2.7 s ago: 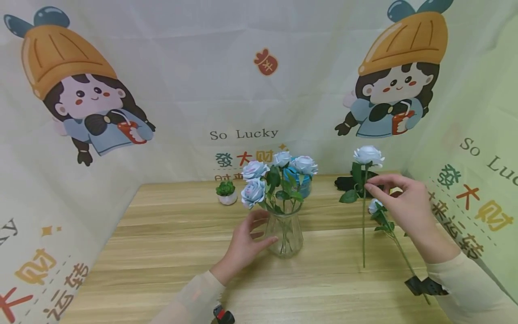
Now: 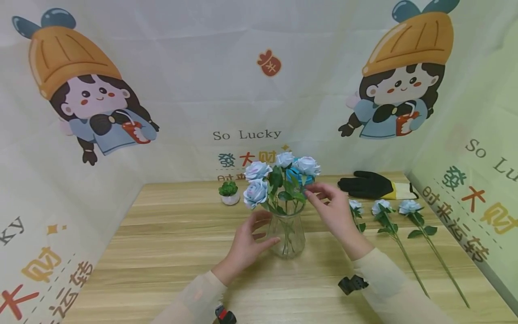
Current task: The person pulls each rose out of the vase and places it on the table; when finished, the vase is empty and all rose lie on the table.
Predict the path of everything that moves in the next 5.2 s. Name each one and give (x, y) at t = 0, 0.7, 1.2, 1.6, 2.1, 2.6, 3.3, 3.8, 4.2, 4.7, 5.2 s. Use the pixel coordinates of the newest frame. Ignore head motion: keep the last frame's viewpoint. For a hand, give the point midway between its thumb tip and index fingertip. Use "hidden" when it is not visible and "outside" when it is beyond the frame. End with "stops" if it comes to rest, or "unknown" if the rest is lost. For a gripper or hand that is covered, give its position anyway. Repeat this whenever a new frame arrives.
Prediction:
light blue rose: (303, 182) (303, 181) (307, 174) (310, 165) (321, 145) (341, 124) (342, 153) (334, 196) (329, 213) (325, 223) (324, 228)
right hand: (295, 188) (294, 186) (296, 180) (300, 172) (309, 154) (329, 134) (332, 157) (323, 195) (319, 207) (315, 215) (313, 219)

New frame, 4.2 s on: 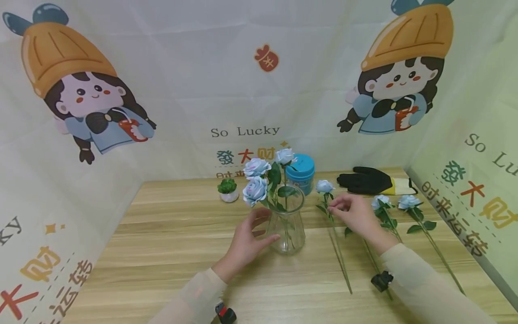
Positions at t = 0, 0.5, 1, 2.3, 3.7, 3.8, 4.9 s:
light blue rose: (329, 210) (325, 219) (324, 225) stops
left hand: (268, 218) (267, 218) (267, 218) (268, 218) (261, 209) (260, 206) (260, 198)
right hand: (319, 204) (315, 211) (313, 216) (291, 206) (281, 208) stops

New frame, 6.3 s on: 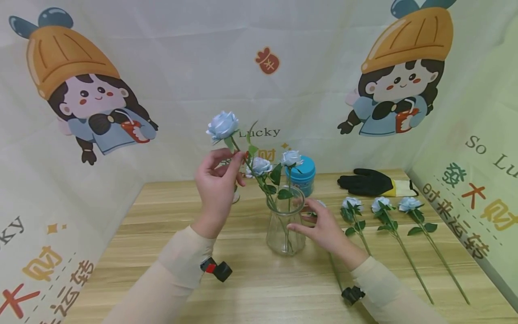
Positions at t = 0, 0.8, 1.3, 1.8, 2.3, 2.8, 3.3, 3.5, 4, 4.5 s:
light blue rose: (240, 153) (207, 125) (220, 171) (236, 212) (240, 229) (240, 234) (246, 236) stops
left hand: (235, 154) (205, 128) (218, 168) (233, 208) (235, 222) (237, 227) (241, 209) (246, 200) (257, 191) (261, 188)

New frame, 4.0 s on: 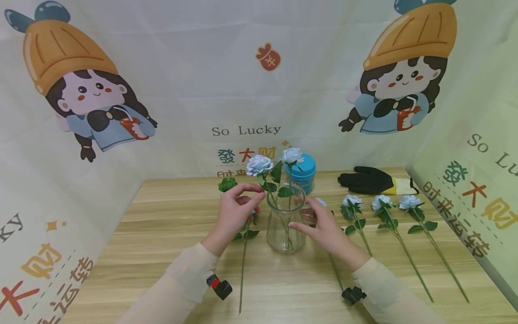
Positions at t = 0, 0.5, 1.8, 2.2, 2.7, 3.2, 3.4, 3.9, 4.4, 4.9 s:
light blue rose: (266, 182) (267, 182) (232, 136) (214, 124) (210, 160) (211, 203) (208, 213) (206, 227) (205, 231) (203, 224)
left hand: (257, 189) (261, 186) (226, 137) (210, 129) (208, 158) (209, 198) (206, 208) (204, 221) (203, 223) (214, 205)

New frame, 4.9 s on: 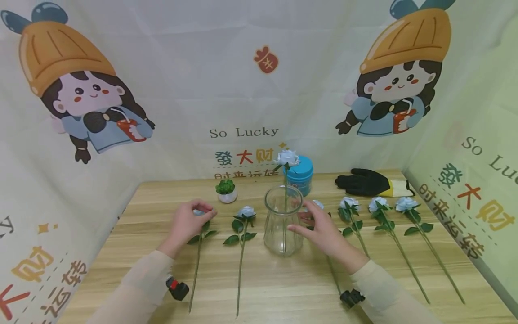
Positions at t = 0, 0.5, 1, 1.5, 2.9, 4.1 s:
light blue rose: (286, 179) (286, 179) (286, 179) (286, 179) (271, 152) (213, 125)
left hand: (212, 207) (251, 188) (275, 182) (277, 182) (264, 157) (212, 133)

